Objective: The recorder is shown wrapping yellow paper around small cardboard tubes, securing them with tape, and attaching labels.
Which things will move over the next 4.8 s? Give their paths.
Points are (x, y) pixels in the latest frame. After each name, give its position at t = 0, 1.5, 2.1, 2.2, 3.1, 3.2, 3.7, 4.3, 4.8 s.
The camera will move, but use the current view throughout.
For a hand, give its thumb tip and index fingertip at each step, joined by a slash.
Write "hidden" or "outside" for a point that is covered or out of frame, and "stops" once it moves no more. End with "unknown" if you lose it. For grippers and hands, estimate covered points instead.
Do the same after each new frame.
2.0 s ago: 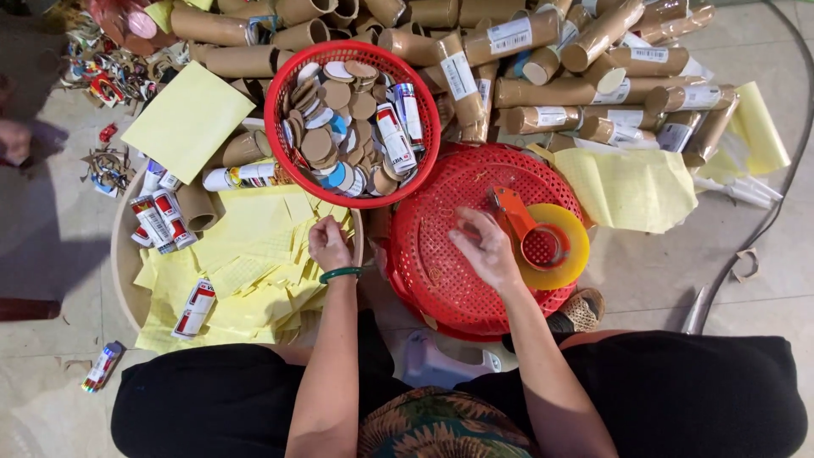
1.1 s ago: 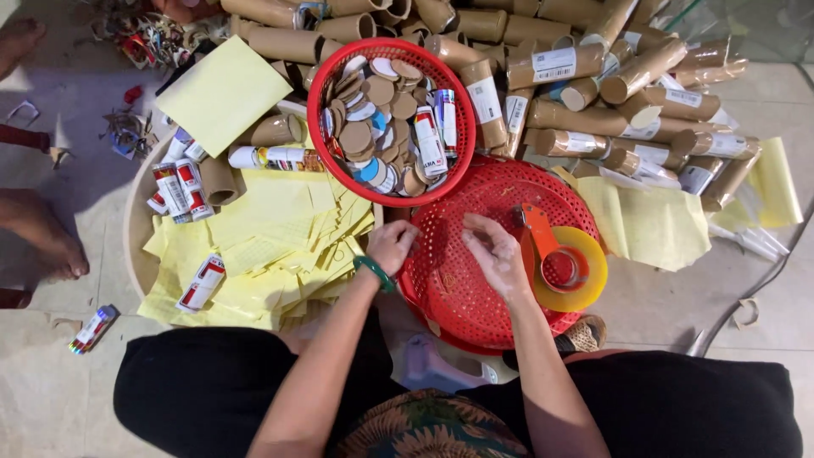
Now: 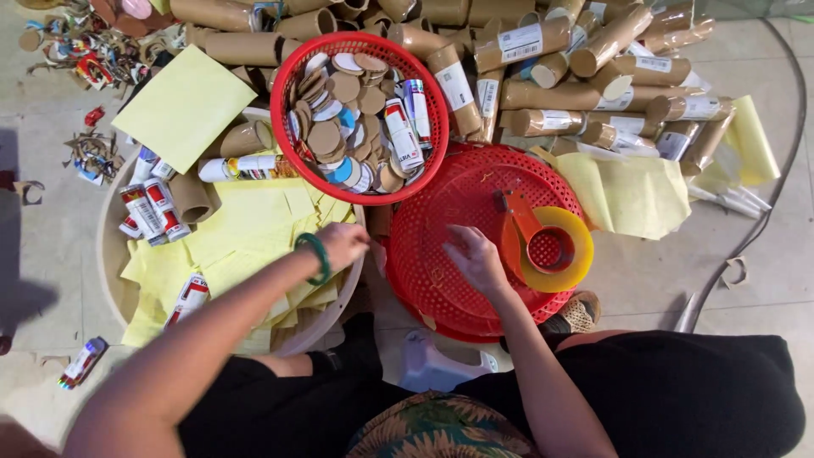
brown cardboard tube: (378, 219) (374, 224) (423, 215) (434, 216) (446, 239) (443, 239) (426, 229) stops
left hand: (366, 247)/(367, 244) (369, 236)/(367, 229) (420, 238)/(427, 225) (426, 242)/(439, 224) (446, 268)/(428, 207) (446, 267)/(428, 207) (429, 251)/(416, 210) stops
right hand: (446, 247)/(449, 227) (436, 253)/(444, 220) (458, 239)/(465, 206) (461, 239)/(470, 206) (446, 262)/(454, 218) (441, 265)/(449, 221) (432, 256)/(434, 223) (432, 253)/(435, 220) (433, 255)/(434, 215)

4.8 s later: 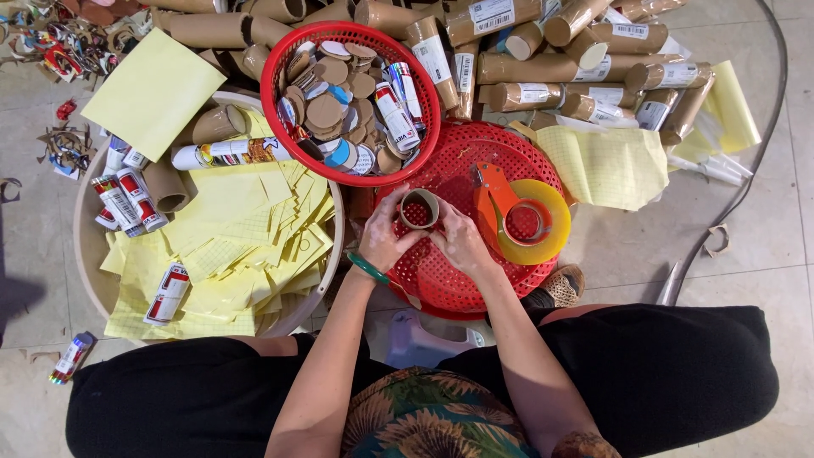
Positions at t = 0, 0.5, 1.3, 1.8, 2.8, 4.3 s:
orange tape dispenser with tape roll: (519, 215) (519, 215) (519, 215) (519, 215) (538, 211) (534, 206)
left hand: (425, 232)/(405, 186) (424, 228)/(406, 189) (424, 229)/(405, 184) (428, 234)/(400, 178) (349, 131)/(340, 108) (431, 219)/(415, 154)
right hand: (428, 233)/(428, 193) (425, 233)/(431, 193) (425, 234)/(430, 190) (436, 236)/(439, 187) (484, 239)/(523, 191) (517, 238)/(541, 193)

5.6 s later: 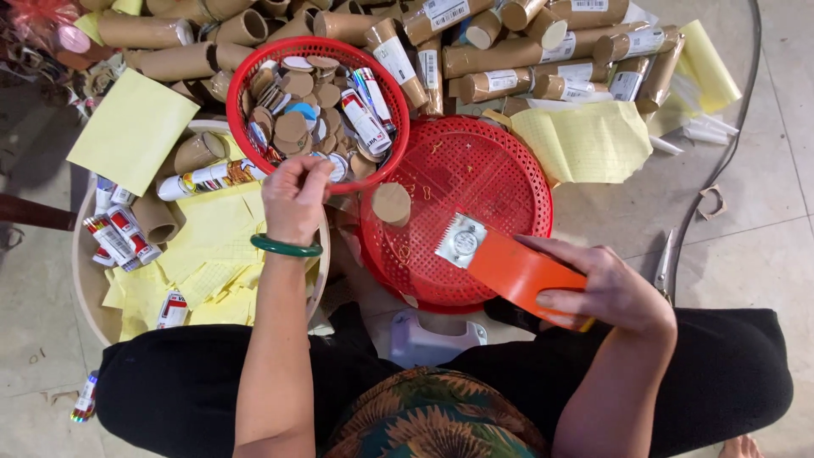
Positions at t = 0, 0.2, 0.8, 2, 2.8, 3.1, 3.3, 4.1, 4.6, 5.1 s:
orange tape dispenser with tape roll: (519, 271) (513, 268) (471, 258) (484, 238) (490, 238) (486, 244) (478, 254) (481, 243) (467, 248) (481, 237)
round cardboard cap: (390, 202) (390, 202) (395, 222) (381, 192) (387, 199) (388, 197) (385, 197) (385, 197) (398, 209) (399, 196)
left hand: (333, 169)/(334, 170) (330, 170)/(330, 172) (378, 199)/(363, 179) (397, 210)/(375, 172) (402, 218)/(383, 172) (405, 223)/(374, 159) (378, 191)/(369, 162) (341, 179)/(338, 187) (427, 211)/(403, 185) (415, 186)/(407, 177)
right hand: (538, 302)/(522, 242) (531, 289)/(513, 280) (464, 276)/(472, 229) (488, 266)/(490, 211) (495, 267)/(497, 213) (502, 275)/(493, 222) (505, 294)/(486, 230) (519, 235)/(483, 219) (464, 265)/(464, 219) (449, 278)/(461, 213)

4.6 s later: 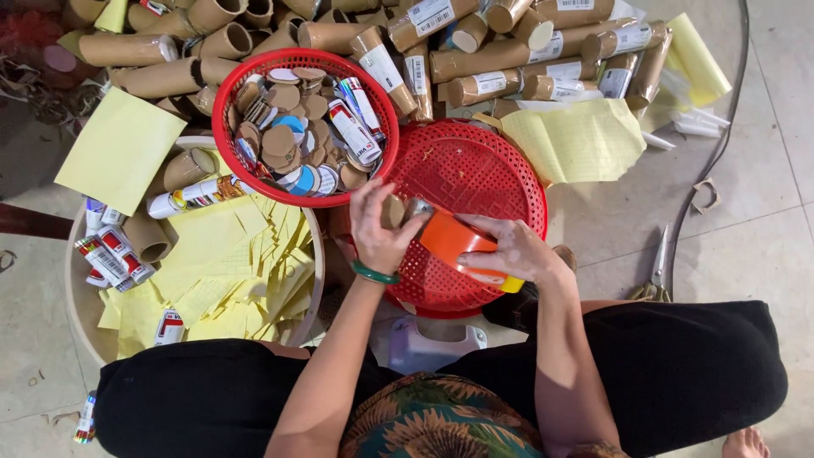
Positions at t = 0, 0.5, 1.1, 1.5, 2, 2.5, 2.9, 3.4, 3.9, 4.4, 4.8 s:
brown cardboard tube: (390, 214) (393, 200) (380, 183) (430, 223) (439, 197) (426, 183) (433, 181) (442, 171) stops
orange tape dispenser with tape roll: (460, 246) (480, 236) (516, 193) stops
round cardboard cap: (390, 210) (391, 196) (378, 179) hidden hidden hidden hidden hidden hidden hidden hidden
red and white pack of pens: (355, 132) (355, 132) (355, 132) (355, 132) (355, 132) (352, 117) (364, 151) (397, 200) (396, 217) (410, 209) (406, 221)
white paper label: hidden hidden hidden hidden hidden hidden hidden (405, 200) (402, 218) (413, 213) (409, 224)
left hand: (421, 210)/(395, 185) (407, 186)/(398, 176) (408, 178)/(366, 159) (419, 174)/(406, 169) (393, 175)/(394, 192) (372, 149)/(323, 117) (378, 178)/(353, 154) (416, 222)/(403, 200) (411, 229)/(398, 212) (426, 219)/(416, 196) (420, 233)/(415, 206)
right hand: (460, 262)/(458, 216) (445, 276)/(455, 210) (461, 225)/(490, 172) (428, 221)/(440, 177) (428, 209)/(453, 175) (428, 227)/(438, 183) (430, 209)/(436, 179) (420, 213)/(420, 207) (425, 203)/(424, 188) (433, 210)/(432, 204) (446, 213)/(439, 210)

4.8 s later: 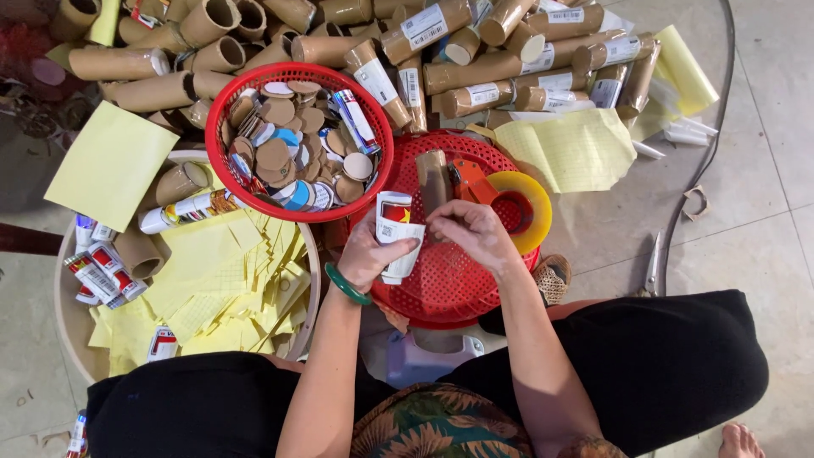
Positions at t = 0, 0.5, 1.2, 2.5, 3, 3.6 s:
red and white pack of pens: (396, 234) (401, 240) (347, 219) (368, 229) (357, 217) (414, 208)
white paper label: (401, 234) (404, 239) (437, 211) (429, 212) (376, 184) (498, 196)
left hand: (412, 243)/(406, 216) (415, 249)/(412, 222) (386, 213)/(343, 185) (377, 215)/(371, 205) (367, 201)/(352, 194) (440, 213)/(410, 204)
right hand: (437, 224)/(430, 220) (435, 240)/(434, 234) (450, 216)/(449, 216) (492, 203)/(488, 208) (477, 199)/(469, 193) (500, 195)/(511, 180)

